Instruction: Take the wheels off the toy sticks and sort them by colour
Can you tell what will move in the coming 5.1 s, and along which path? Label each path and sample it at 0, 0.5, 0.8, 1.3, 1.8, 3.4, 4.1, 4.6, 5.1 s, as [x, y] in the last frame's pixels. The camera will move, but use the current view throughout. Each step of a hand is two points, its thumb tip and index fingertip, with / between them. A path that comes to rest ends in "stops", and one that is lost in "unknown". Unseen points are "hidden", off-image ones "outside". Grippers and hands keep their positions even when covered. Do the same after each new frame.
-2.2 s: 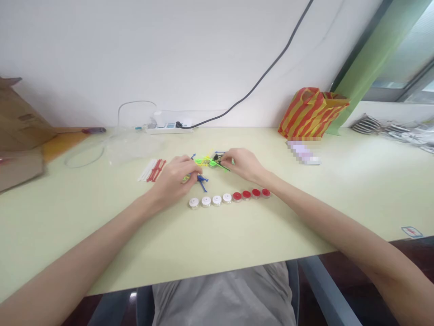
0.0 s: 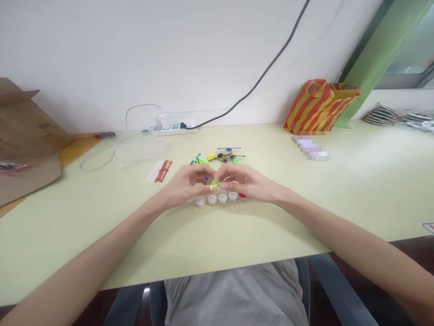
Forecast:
green wheel: [214, 185] [212, 180] [215, 179] [214, 182] [149, 135] hidden hidden hidden hidden
green toy stick: [214, 184] [215, 191] [225, 181] [226, 185] [167, 168] hidden [154, 181] stops
left hand: [219, 190]/[218, 183] [216, 187]/[214, 182] [221, 190]/[216, 180] [219, 189]/[218, 180] [159, 133]/[157, 138] [150, 130]/[147, 138] [152, 131]/[148, 138] [150, 130]/[147, 138] [145, 128]/[145, 137]
right hand: [219, 187]/[219, 188] [214, 185]/[206, 165] [212, 182]/[216, 170] [218, 186]/[225, 184] [200, 155]/[203, 160] [169, 166]/[171, 161] [167, 167]/[169, 160] [167, 167]/[164, 160] [172, 164]/[168, 166]

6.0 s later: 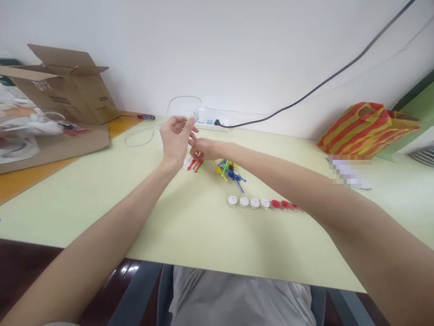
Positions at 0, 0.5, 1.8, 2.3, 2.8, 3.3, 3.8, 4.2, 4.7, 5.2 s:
green wheel: hidden hidden hidden hidden hidden hidden [193, 120] [239, 152] [257, 177] [242, 206]
left hand: [197, 116]/[191, 124] [195, 115]/[190, 123] [196, 115]/[190, 123] [197, 115]/[191, 123] [197, 115]/[191, 124] [197, 115]/[191, 124] [203, 120]/[194, 124] [244, 157]/[236, 156] [262, 183]/[256, 177] [236, 139]/[241, 161]
right hand: [203, 156]/[200, 162] [199, 157]/[196, 156] [206, 162]/[203, 163] [201, 162]/[199, 160] [207, 158]/[203, 159] [211, 165]/[208, 164] [206, 155]/[203, 155] [245, 150]/[242, 148] [262, 176]/[260, 178] [249, 200]/[243, 208]

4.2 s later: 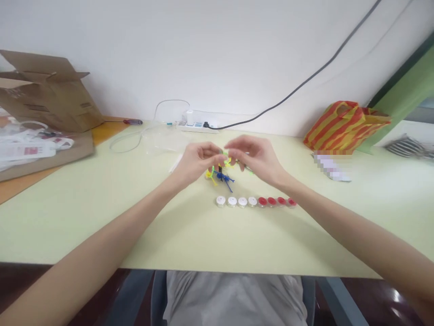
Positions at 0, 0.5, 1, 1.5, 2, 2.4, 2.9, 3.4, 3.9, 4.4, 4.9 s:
green wheel: [224, 154] [241, 177] [228, 207] [220, 218] stops
white wheel: [232, 201] [232, 201] [232, 201] [232, 201] [232, 201] [232, 201] [228, 198] [225, 198] stops
white wheel: [243, 201] [243, 201] [243, 201] [243, 201] [243, 201] [243, 201] [237, 199] [234, 197] stops
white wheel: [253, 201] [253, 201] [253, 201] [253, 201] [249, 200] [249, 200] hidden hidden hidden [243, 196] [243, 196]
red wheel: [262, 201] [262, 201] [262, 201] [262, 201] hidden hidden hidden hidden hidden [259, 199] [252, 196]
left hand: [229, 159]/[222, 158] [247, 183]/[242, 178] [219, 143]/[227, 163] [233, 197]/[231, 194] [224, 202]/[223, 203] [228, 201]/[226, 198] [229, 203]/[230, 203] [228, 203]/[228, 202] [228, 202]/[226, 201] [228, 202]/[227, 197] [226, 202]/[225, 193]
right hand: [228, 152]/[226, 150] [246, 176]/[244, 179] [235, 201]/[229, 209] [258, 196]/[252, 195] [253, 199]/[250, 203] [253, 199]/[250, 203] [242, 200]/[239, 202] [239, 200]/[234, 199] [249, 196]/[245, 202] [265, 200]/[264, 203] [278, 203]/[276, 202]

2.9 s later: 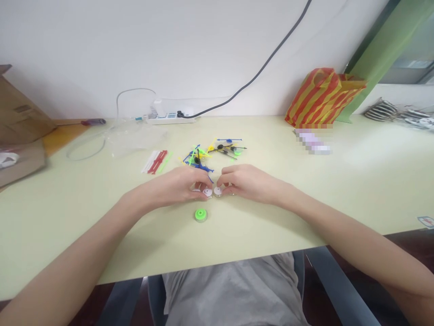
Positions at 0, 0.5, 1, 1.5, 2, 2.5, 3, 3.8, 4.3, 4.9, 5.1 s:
red wheel: [264, 184] [264, 184] [264, 184] [264, 184] [264, 184] [264, 184] [256, 179] [254, 179] stops
red wheel: [274, 184] [274, 184] [274, 184] [274, 184] [274, 184] [274, 184] [274, 184] [262, 173] [262, 177] [264, 182] [264, 182]
left hand: [208, 197]/[211, 196] [207, 197]/[209, 196] [207, 196]/[207, 195] [207, 196]/[207, 191] [205, 196]/[205, 187] [197, 196]/[197, 192] [207, 179]/[201, 175] [209, 176]/[202, 179] [210, 176]/[202, 181] unknown
right hand: [223, 191]/[221, 194] [220, 191]/[215, 191] [230, 185]/[227, 192] [246, 187]/[246, 190] [260, 188]/[258, 187] [260, 185]/[255, 180] [265, 185]/[258, 177] [267, 185]/[260, 177] [263, 186]/[257, 182] [251, 167]/[246, 164] [235, 160]/[231, 161]

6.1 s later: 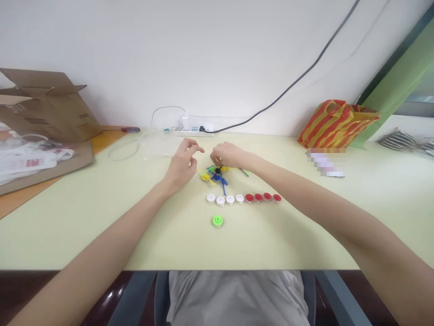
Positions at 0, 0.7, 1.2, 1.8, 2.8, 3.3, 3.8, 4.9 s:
green wheel: hidden [224, 164] [227, 159] [233, 169] [223, 166] [196, 148] [175, 141] [178, 142]
green toy stick: hidden [227, 162] [228, 156] [238, 163] [241, 191] [230, 201] [194, 166] [189, 172]
left hand: [191, 160]/[205, 154] [212, 167]/[218, 161] [217, 168]/[220, 155] [237, 175]/[234, 173] [225, 172]/[224, 166] [197, 151]/[198, 147] [177, 144]/[176, 140] [180, 144]/[180, 141]
right hand: [221, 162]/[217, 165] [232, 161]/[231, 162] [235, 159]/[238, 159] [236, 170]/[239, 171] [232, 197]/[237, 194] [224, 201]/[231, 201] [194, 165]/[194, 166] [199, 164]/[192, 166]

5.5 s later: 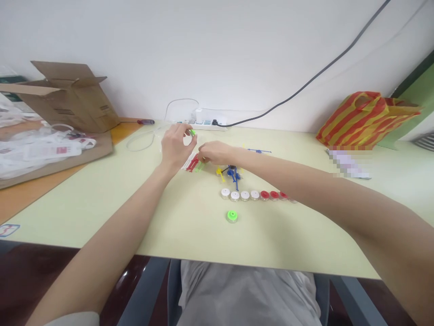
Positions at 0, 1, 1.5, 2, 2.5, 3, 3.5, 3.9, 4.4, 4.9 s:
green wheel: [232, 216] [232, 216] [232, 216] [232, 216] [232, 216] [232, 216] [232, 216] [235, 212] [229, 205] [225, 203]
green wheel: [193, 133] [194, 133] [194, 133] [194, 133] [195, 133] [253, 177] [258, 200] [250, 211] [241, 207] [238, 203]
left hand: [194, 136]/[194, 133] [195, 136]/[194, 133] [194, 137]/[194, 133] [194, 137]/[194, 133] [196, 137]/[196, 133] [256, 185]/[265, 167] [236, 200]/[232, 193] [233, 216]/[231, 216] [227, 208]/[225, 211] [225, 206]/[215, 208]
right hand: [210, 160]/[207, 165] [215, 161]/[211, 165] [209, 159]/[205, 163] [208, 158]/[205, 165] [212, 152]/[207, 157] [254, 176]/[255, 176] [260, 204]/[261, 203] [253, 215]/[250, 220] [242, 208]/[238, 210] [240, 203]/[234, 202]

